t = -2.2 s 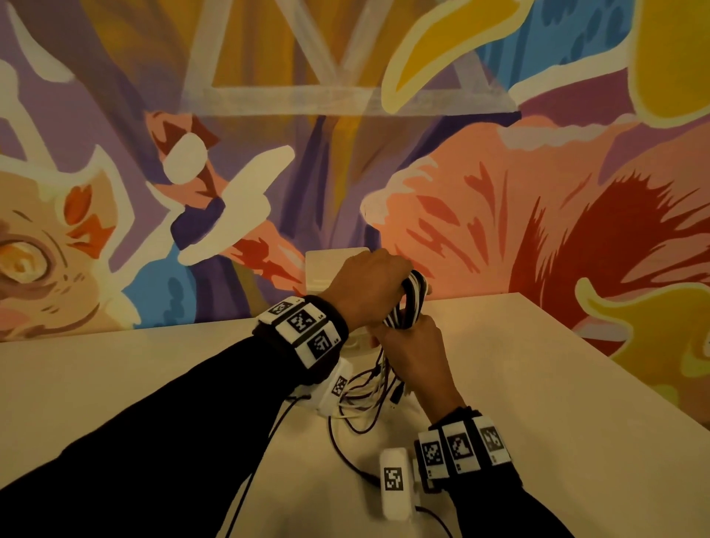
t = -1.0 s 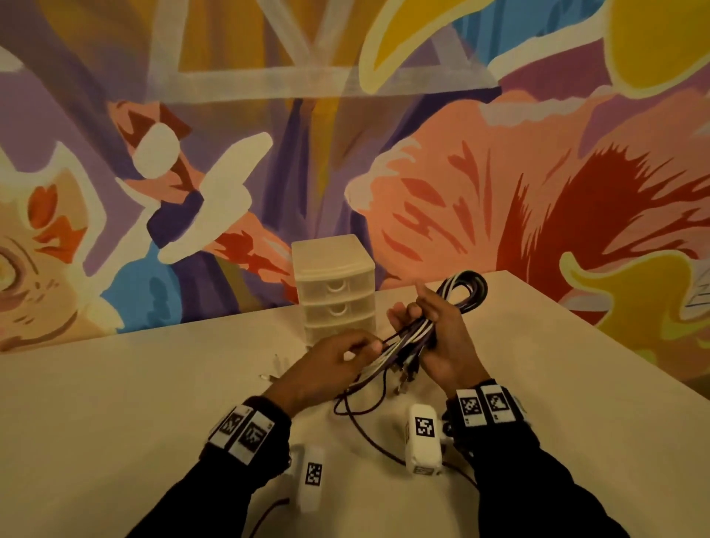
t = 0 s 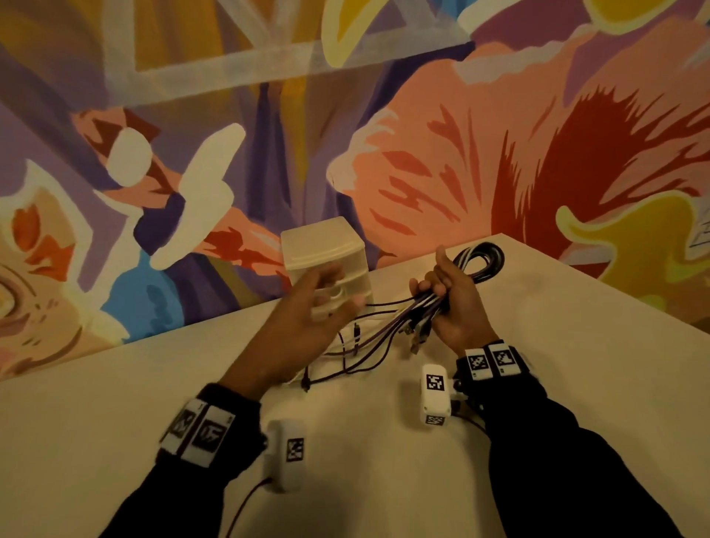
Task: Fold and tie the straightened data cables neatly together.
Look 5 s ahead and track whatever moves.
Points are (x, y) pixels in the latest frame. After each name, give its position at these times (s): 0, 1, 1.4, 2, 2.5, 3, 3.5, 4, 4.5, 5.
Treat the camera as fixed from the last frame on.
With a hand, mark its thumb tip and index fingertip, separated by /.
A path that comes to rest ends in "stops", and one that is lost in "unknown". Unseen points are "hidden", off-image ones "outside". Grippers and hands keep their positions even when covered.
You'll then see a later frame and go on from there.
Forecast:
bundle of black and white data cables: (422, 304) (430, 315) (433, 312) (443, 312) (424, 302) (378, 328) (349, 331) (352, 346) (300, 371) (300, 366)
left hand: (359, 300)/(348, 265) (344, 347)/(328, 368) (382, 287)/(372, 293) (409, 318)/(389, 361) (405, 348)/(389, 356) (386, 298)/(376, 308) (364, 312)/(351, 304) (335, 350)/(335, 321) (276, 348)/(278, 329) (278, 349)/(284, 335)
right hand: (438, 250)/(446, 282) (456, 261)/(453, 283) (458, 255)/(457, 281) (454, 252)/(456, 284) (396, 257)/(406, 294) (388, 260)/(360, 326) (339, 305)/(331, 340) (355, 374)/(354, 359) (297, 393)/(297, 393) (303, 395)/(303, 398)

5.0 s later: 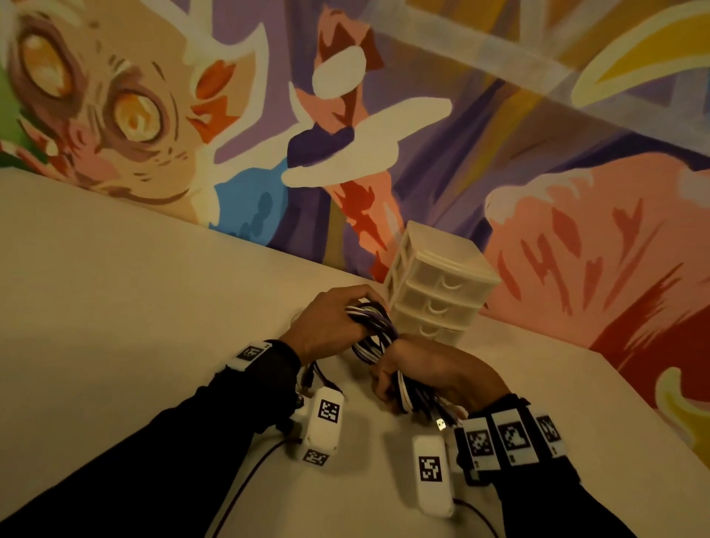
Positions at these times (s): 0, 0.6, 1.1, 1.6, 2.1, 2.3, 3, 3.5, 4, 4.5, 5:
bundle of black and white data cables: (388, 357) (389, 354) (411, 354) (419, 334) (435, 319) (436, 324) (438, 329) (453, 332) (460, 336) (472, 342) (461, 340)
left hand: (371, 326)/(386, 316) (373, 329)/(366, 321) (396, 338)/(395, 332) (386, 278)/(387, 308) (400, 261)/(400, 306) (400, 272)/(407, 309) (428, 277)/(424, 348) (420, 316)/(425, 307) (428, 359)/(448, 352) (472, 349)/(464, 336) (480, 317)/(455, 307)
right hand: (381, 388)/(377, 391) (353, 358)/(370, 387) (400, 326)/(419, 378) (417, 299)/(418, 356) (450, 279)/(420, 340) (448, 279)/(405, 314) (433, 280)/(418, 295) (466, 287)/(427, 294) (461, 294)/(443, 295) (450, 297)/(444, 301) (485, 283)/(422, 289)

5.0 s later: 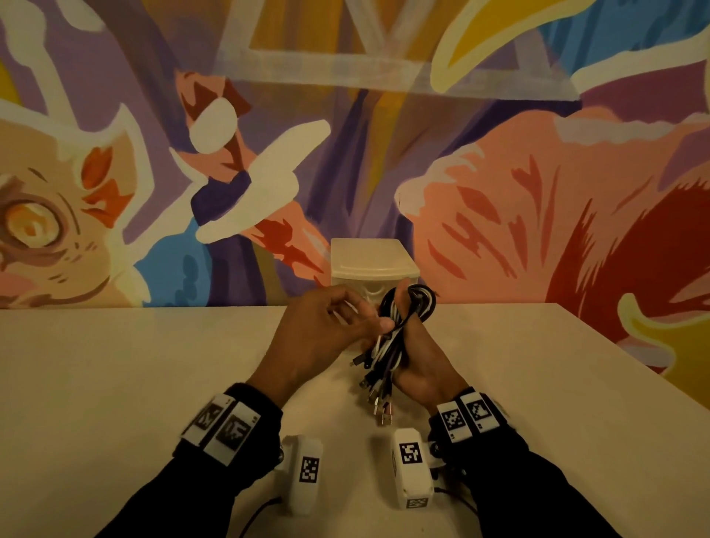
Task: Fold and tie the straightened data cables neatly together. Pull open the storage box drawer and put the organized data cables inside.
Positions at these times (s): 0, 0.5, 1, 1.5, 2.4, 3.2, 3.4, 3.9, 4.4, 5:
bundle of black and white data cables: (390, 344) (390, 344) (383, 342) (402, 341) (416, 370) (421, 369) (424, 373) (425, 379) (425, 381) (469, 279)
small white plastic storage box: (373, 286) (373, 286) (373, 286) (373, 286) (373, 286) (373, 286) (373, 286) (371, 299) stops
clear plastic drawer: (372, 289) (372, 289) (372, 289) (372, 289) (377, 289) (384, 307) (395, 322) (393, 334) (389, 336) (405, 346)
left hand: (390, 320)/(369, 317) (353, 302)/(361, 312) (373, 311)/(371, 306) (413, 330)/(387, 301) (391, 337)/(380, 281) (405, 346)/(379, 282) (421, 356)/(393, 326) (337, 274)/(338, 304) (333, 287)/(359, 306) (341, 287)/(361, 316)
right hand: (399, 282)/(352, 304) (371, 322)/(374, 310) (368, 304)/(346, 310) (384, 312)/(375, 301) (420, 343)/(389, 328) (424, 344)/(417, 343) (437, 339)/(433, 345) (446, 334)/(420, 335) (424, 322)/(416, 337) (440, 267)/(445, 282)

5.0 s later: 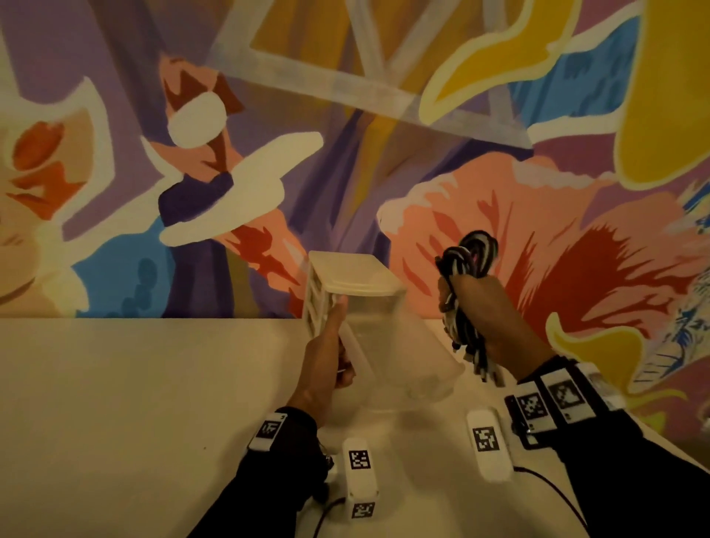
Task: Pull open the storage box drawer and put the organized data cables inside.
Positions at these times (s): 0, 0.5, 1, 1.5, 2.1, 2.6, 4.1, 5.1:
bundle of black and white data cables: (466, 297) (377, 319) (366, 315) (373, 333) (379, 344) (371, 326) (369, 330) (375, 327)
clear plastic drawer: (399, 361) (389, 367) (390, 361) (379, 358) (381, 361) (379, 349) (368, 354) (382, 352)
left hand: (343, 301)/(353, 331) (331, 300)/(364, 315) (336, 302)/(362, 305) (335, 305)/(356, 307) (340, 311)/(360, 310) (334, 297)/(357, 302) (349, 304)/(351, 316) (361, 312)/(368, 324)
right hand: (439, 285)/(444, 300) (378, 333)/(395, 330) (364, 325)/(384, 319) (356, 327)/(372, 334) (357, 337)/(384, 310) (359, 315)/(379, 303) (379, 313)/(386, 332) (372, 315)/(393, 337)

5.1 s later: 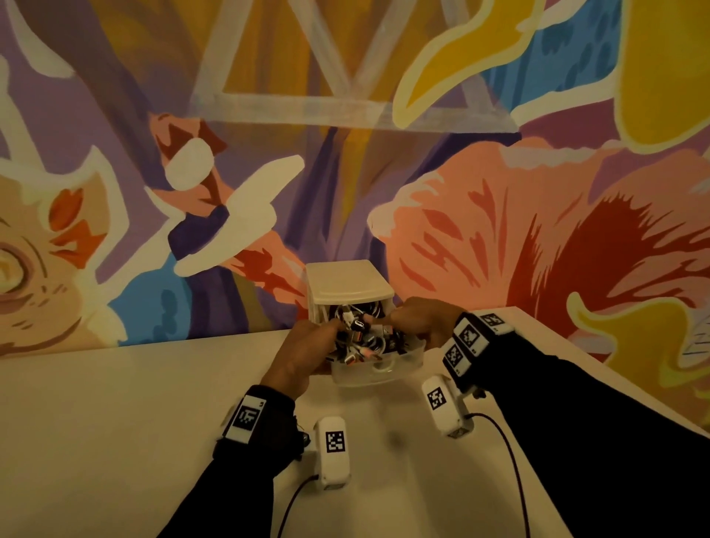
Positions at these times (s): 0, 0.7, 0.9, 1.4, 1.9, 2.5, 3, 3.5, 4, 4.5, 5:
left hand: (349, 321)/(356, 331) (349, 322)/(358, 324) (354, 330)/(360, 330) (341, 320)/(350, 334) (336, 336)/(348, 328) (350, 336)/(353, 327) (344, 336)/(353, 322) (351, 337)/(358, 329) (349, 349)/(357, 335) stops
right hand: (360, 322)/(385, 339) (376, 334)/(358, 340) (368, 331)/(366, 337) (352, 344)/(346, 341) (367, 331)/(351, 329) (367, 326)/(356, 327) (368, 348)/(363, 339) (360, 341)/(359, 337) (368, 309)/(358, 319) (357, 330)/(349, 322) (359, 306)/(360, 301)

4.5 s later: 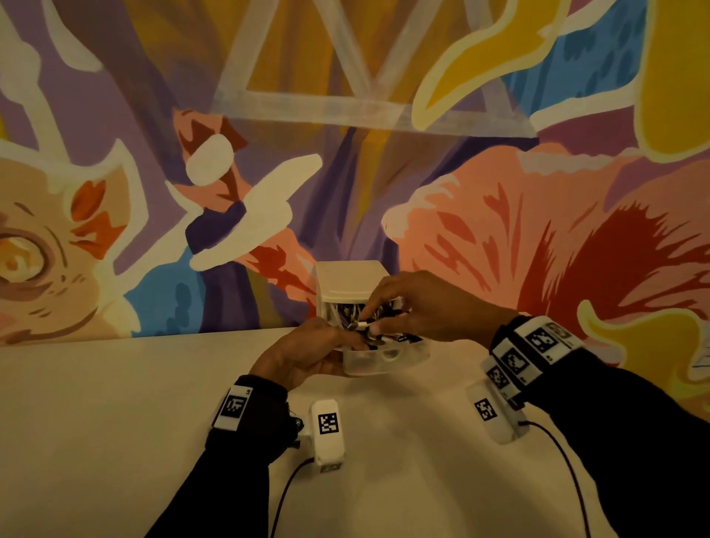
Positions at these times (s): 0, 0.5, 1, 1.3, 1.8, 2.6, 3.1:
bundle of black and white data cables: (372, 326) (373, 325) (368, 324) (365, 320) (370, 313) (362, 312) hidden
clear plastic drawer: (382, 349) (383, 348) (378, 344) (367, 337) (368, 324) (365, 318) (364, 310)
left hand: (367, 345)/(372, 332) (367, 345)/(372, 333) (359, 341)/(365, 327) (347, 317)/(328, 302) (352, 329)/(352, 303) (345, 314)/(338, 311) (345, 321)/(341, 278)
right hand: (373, 329)/(364, 320) (374, 306)/(375, 301) (377, 314)/(367, 308) (381, 356)/(366, 306) (384, 336)/(378, 311) (398, 327)/(376, 305) (375, 310)/(395, 259)

